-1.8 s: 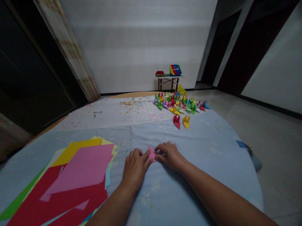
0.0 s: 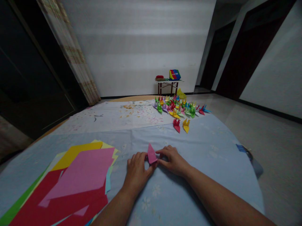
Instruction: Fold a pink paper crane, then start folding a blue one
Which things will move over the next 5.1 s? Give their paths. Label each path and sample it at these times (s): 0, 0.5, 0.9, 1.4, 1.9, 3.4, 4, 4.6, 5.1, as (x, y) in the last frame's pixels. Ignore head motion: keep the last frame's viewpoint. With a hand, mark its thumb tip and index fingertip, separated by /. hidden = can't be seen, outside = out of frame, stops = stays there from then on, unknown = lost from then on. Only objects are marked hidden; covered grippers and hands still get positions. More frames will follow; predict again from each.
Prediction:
pink folded paper crane: (151, 155) (152, 157) (151, 154) (153, 151) (155, 149) (153, 151) (153, 150) (152, 152) (151, 151)
left hand: (154, 162)/(151, 158) (152, 166)/(151, 155) (153, 162)/(152, 157) (155, 159)/(155, 157) stops
right hand: (157, 162)/(156, 154) (160, 162)/(154, 155) (160, 163)/(154, 155) (158, 159)/(156, 156) (159, 153)/(158, 155) (157, 164)/(158, 152) (159, 157)/(159, 153) stops

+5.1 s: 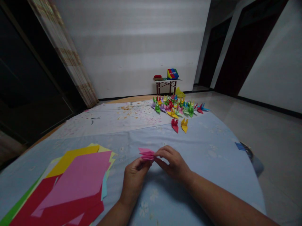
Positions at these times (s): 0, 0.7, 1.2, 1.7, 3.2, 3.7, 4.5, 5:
pink folded paper crane: (147, 154) (146, 156) (147, 155) (146, 156) (150, 156) (156, 156) (154, 154) (152, 155)

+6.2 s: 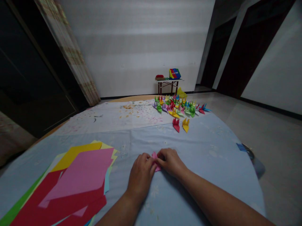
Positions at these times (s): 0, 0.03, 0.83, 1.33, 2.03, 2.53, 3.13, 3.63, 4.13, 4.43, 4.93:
left hand: (155, 165)/(157, 162) (155, 166)/(158, 164) (156, 172)/(159, 168) (156, 174)/(160, 167) (162, 182)/(160, 167) (164, 185)/(160, 171) (157, 171)/(159, 170) (155, 167)/(154, 163) (156, 169)/(152, 158) (154, 165)/(153, 161) (152, 167)/(155, 164)
right hand: (157, 159)/(158, 160) (157, 159)/(158, 159) (156, 162)/(153, 160) (157, 156)/(153, 151) (158, 161)/(153, 156) (158, 166)/(154, 155) (161, 165)/(158, 155) (158, 165)/(159, 161) (159, 163)/(159, 162) (159, 164)/(158, 163) (159, 166)/(157, 166)

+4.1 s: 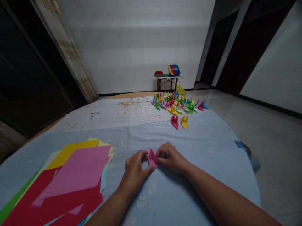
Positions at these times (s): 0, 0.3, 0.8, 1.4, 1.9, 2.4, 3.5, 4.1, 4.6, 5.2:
left hand: (154, 167)/(150, 155) (152, 163)/(151, 158) (149, 164)/(153, 162) (149, 164)/(153, 162) (151, 164)/(152, 166) (152, 168)/(153, 165) (151, 166)/(151, 164) (150, 155)/(151, 162) (154, 160)/(151, 157) (151, 164)/(149, 159)
right hand: (157, 161)/(156, 159) (157, 161)/(156, 160) (157, 164)/(155, 164) (158, 163)/(154, 163) (160, 165)/(153, 166) (156, 167)/(153, 166) (156, 161)/(158, 159) (155, 166)/(148, 159) (155, 157)/(154, 149) (155, 158)/(156, 158)

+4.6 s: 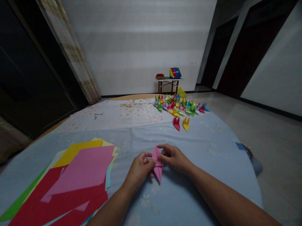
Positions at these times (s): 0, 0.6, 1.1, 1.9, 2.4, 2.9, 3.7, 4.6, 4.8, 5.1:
left hand: (157, 160)/(154, 157) (154, 163)/(152, 159) (154, 165)/(152, 157) (153, 167)/(156, 167) (153, 168)/(158, 165) (156, 168)/(157, 163) (157, 168)/(159, 166) (161, 172)/(161, 170) (160, 170)/(161, 165) (157, 165)/(161, 161)
right hand: (159, 157)/(157, 149) (158, 158)/(159, 158) (160, 161)/(159, 160) (162, 165)/(159, 165) (165, 165)/(158, 164) (161, 166)/(155, 162) (163, 165)/(157, 165) (162, 169)/(159, 166) (161, 167)/(157, 162) (161, 165)/(159, 161)

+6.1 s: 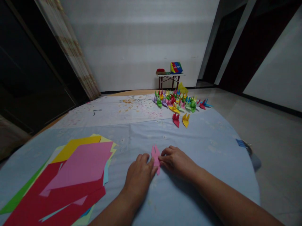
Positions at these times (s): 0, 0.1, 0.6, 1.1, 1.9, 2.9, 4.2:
pink folded paper crane: (156, 159) (156, 159) (156, 159) (155, 155) (151, 150) (152, 149) (154, 161)
left hand: (156, 167)/(156, 163) (156, 167)/(155, 164) (155, 163)/(156, 162) (155, 156)/(154, 155) (151, 150)/(154, 149) (152, 149)/(155, 151) (158, 157)/(160, 159)
right hand: (162, 163)/(159, 164) (162, 163)/(159, 163) (160, 160)/(160, 161) (157, 156)/(157, 152) (154, 149)/(154, 147) (153, 149)/(155, 153) (158, 146)/(157, 149)

